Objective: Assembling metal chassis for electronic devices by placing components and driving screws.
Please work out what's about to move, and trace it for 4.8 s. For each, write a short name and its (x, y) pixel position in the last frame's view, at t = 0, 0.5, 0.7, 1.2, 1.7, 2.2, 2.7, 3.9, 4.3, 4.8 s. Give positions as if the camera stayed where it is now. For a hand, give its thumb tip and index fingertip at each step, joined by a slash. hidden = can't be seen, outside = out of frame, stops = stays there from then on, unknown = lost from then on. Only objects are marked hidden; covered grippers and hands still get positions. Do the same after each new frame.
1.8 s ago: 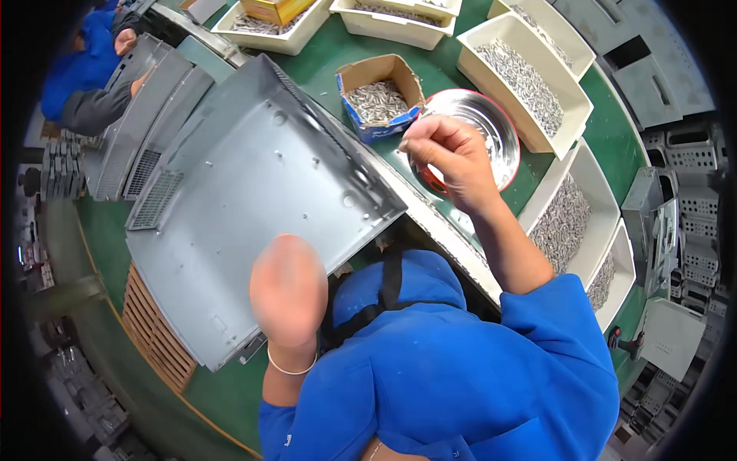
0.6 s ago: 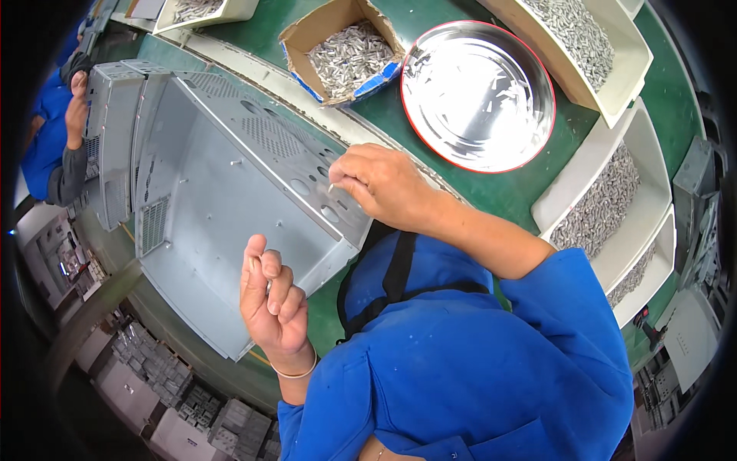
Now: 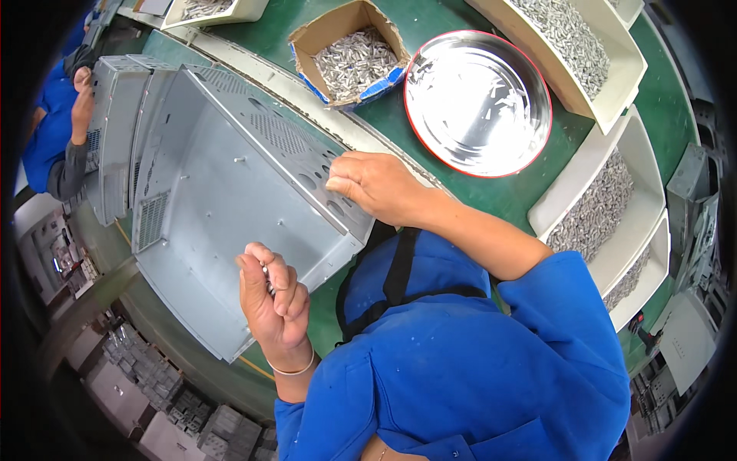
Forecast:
small metal pin: hidden hidden hidden hidden (374, 197) (358, 213) (349, 202) hidden hidden hidden
small metal pin: hidden hidden hidden hidden hidden hidden hidden (240, 318) (212, 333) hidden
left hand: (236, 256)/(263, 259) (238, 253)/(276, 261) (245, 250)/(288, 261) (275, 282)/(328, 271) (252, 243)/(269, 250) (263, 243)/(266, 222) (250, 242)/(264, 228) (226, 322)/(233, 291) (204, 337)/(206, 311) (199, 345)/(203, 335)
right hand: (331, 187)/(340, 185) (338, 182)/(349, 185) (336, 175)/(349, 176) (318, 289)/(301, 279) (383, 197)/(381, 192) (365, 208)/(370, 208) (351, 203)/(368, 210) (249, 323)/(247, 314) (222, 339)/(220, 333) (223, 83)/(220, 85)

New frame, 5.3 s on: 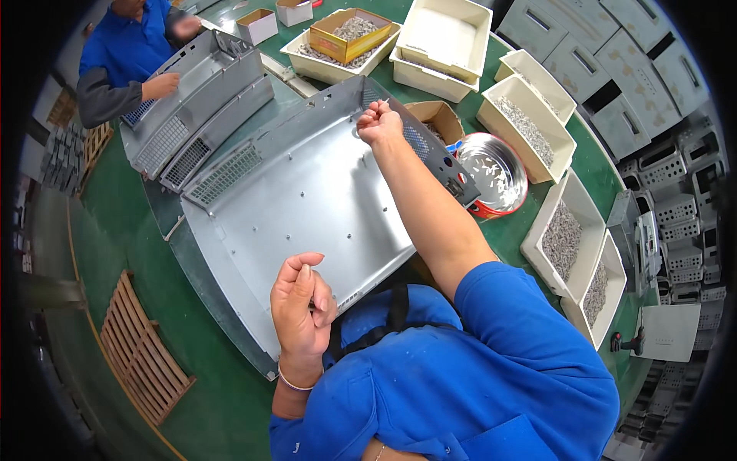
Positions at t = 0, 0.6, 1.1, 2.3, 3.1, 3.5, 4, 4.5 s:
handful of small metal pins: (312, 305) (313, 303) (313, 304) hidden hidden (299, 291) (299, 292) hidden
small metal pin: hidden hidden hidden hidden (298, 258) (315, 169) (335, 96) (346, 88)
left hand: (305, 267)/(316, 257) (307, 264)/(318, 255) (306, 265)/(317, 256) (289, 268)/(306, 267) (268, 262)/(284, 236) (272, 262)/(287, 237) (288, 263)/(297, 250) (286, 263)/(296, 254)
right hand: (383, 101)/(378, 101) (384, 101)/(380, 100) (381, 100)/(377, 101) (386, 97)/(379, 97) (301, 268)/(305, 263) (296, 271)/(293, 263) (340, 92)/(339, 90) (347, 89)/(352, 84)

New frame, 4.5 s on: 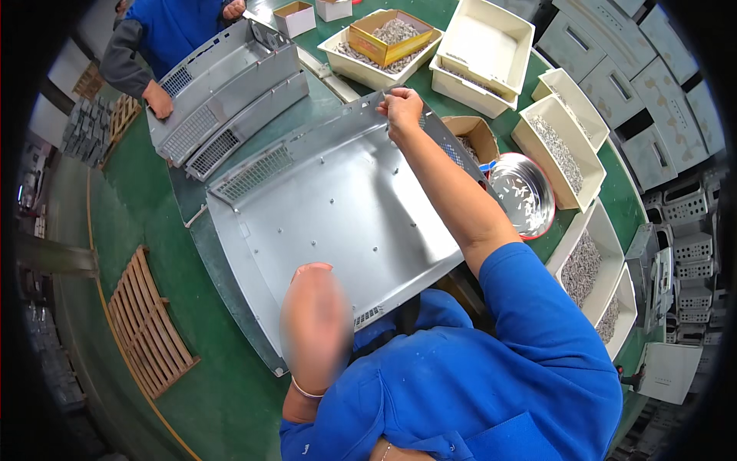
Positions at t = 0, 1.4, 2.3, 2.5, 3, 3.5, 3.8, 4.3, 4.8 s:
small metal pin: hidden hidden (299, 274) (324, 201) (364, 104) (361, 104) (361, 104) (360, 105) (309, 206)
left hand: (312, 277)/(323, 269) (297, 282)/(321, 277) (281, 283)/(321, 282) (283, 281)/(316, 283) (289, 280)/(316, 287) (291, 280)/(316, 287) (292, 281)/(318, 285) (287, 278)/(303, 275) (289, 294)/(281, 269)
right hand: (386, 96)/(391, 92) (392, 84)/(380, 99) (294, 251)/(295, 255) (328, 129)/(326, 131) (363, 106)/(365, 103) (362, 105)/(364, 104) (365, 100)/(367, 98) (361, 103)/(361, 108) (315, 204)/(314, 210)

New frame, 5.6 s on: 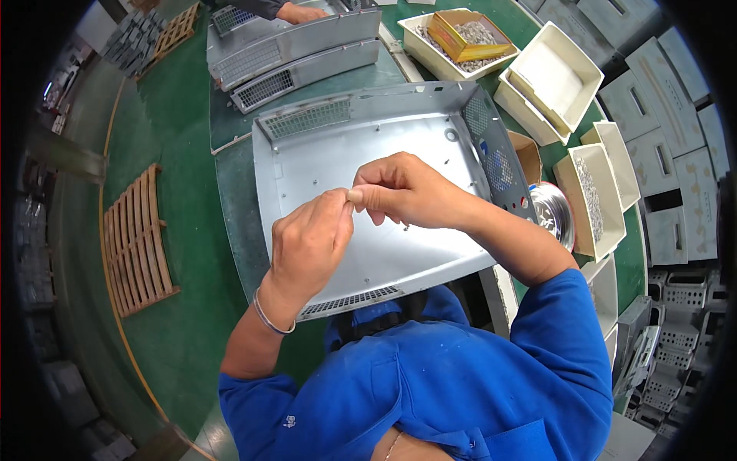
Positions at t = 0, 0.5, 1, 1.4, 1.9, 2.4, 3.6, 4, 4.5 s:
small metal pin: (351, 196) (345, 206) (367, 165) (354, 190) (359, 197) (380, 176) hidden hidden hidden
left hand: (345, 206)/(344, 201) (334, 219)/(335, 215) (198, 194)/(207, 194) (346, 195)/(344, 186) (354, 206)/(355, 198) (269, 160)/(268, 178) (238, 184)/(244, 176) (246, 199)/(250, 176) (253, 182)/(265, 176)
right hand: (350, 193)/(362, 211) (352, 205)/(359, 211) (373, 174)/(376, 174) (361, 196)/(360, 187) (368, 200)/(374, 191) (386, 176)/(387, 191) (435, 92)/(431, 94) (438, 88)/(432, 96) (439, 85)/(428, 93)

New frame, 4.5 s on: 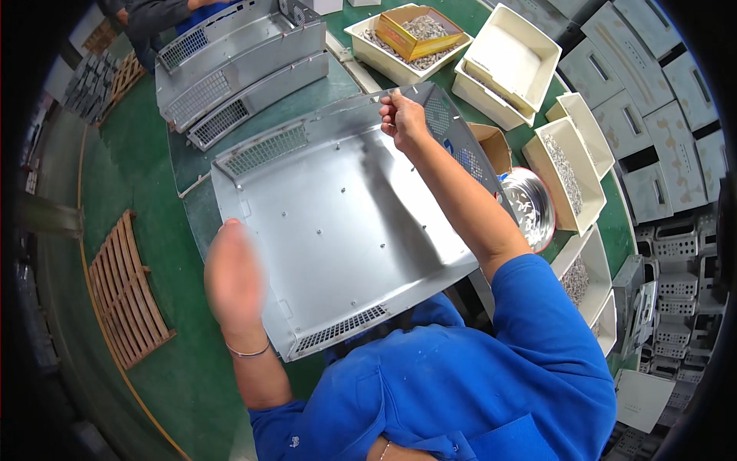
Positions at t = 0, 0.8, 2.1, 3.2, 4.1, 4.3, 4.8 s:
small metal pin: hidden hidden hidden hidden (248, 175) (246, 154) (246, 150)
left hand: (221, 232)/(232, 224) (237, 235)/(252, 220) unknown
right hand: (394, 91)/(384, 101) (391, 89)/(382, 99) (323, 123)/(318, 127) (322, 114)/(315, 121) (253, 178)/(253, 181) (249, 155)/(246, 158) (249, 150)/(246, 153)

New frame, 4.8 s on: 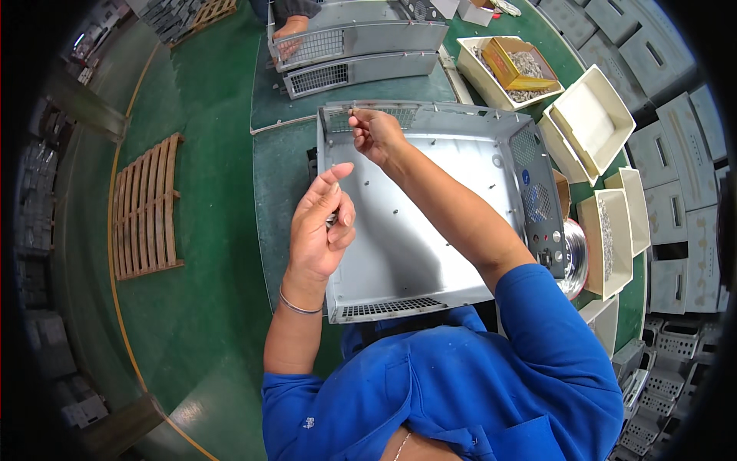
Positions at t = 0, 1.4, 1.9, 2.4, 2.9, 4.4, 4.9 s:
handful of small metal pins: (332, 219) hidden hidden hidden (295, 221) (295, 237) (297, 236)
small metal pin: hidden hidden hidden hidden (307, 234) (319, 153) (320, 147)
left hand: (333, 187)/(348, 169) (339, 207)/(339, 193) (316, 195)/(328, 189) (289, 205)/(299, 197) (266, 205)/(282, 183) (271, 221)/(280, 201) (276, 219)/(284, 200)
right hand: (354, 112)/(351, 113) (355, 104)/(344, 108) (352, 105)/(347, 113) (357, 105)/(349, 108) (316, 232)/(321, 224) (323, 148)/(321, 156) (321, 142)/(325, 164)

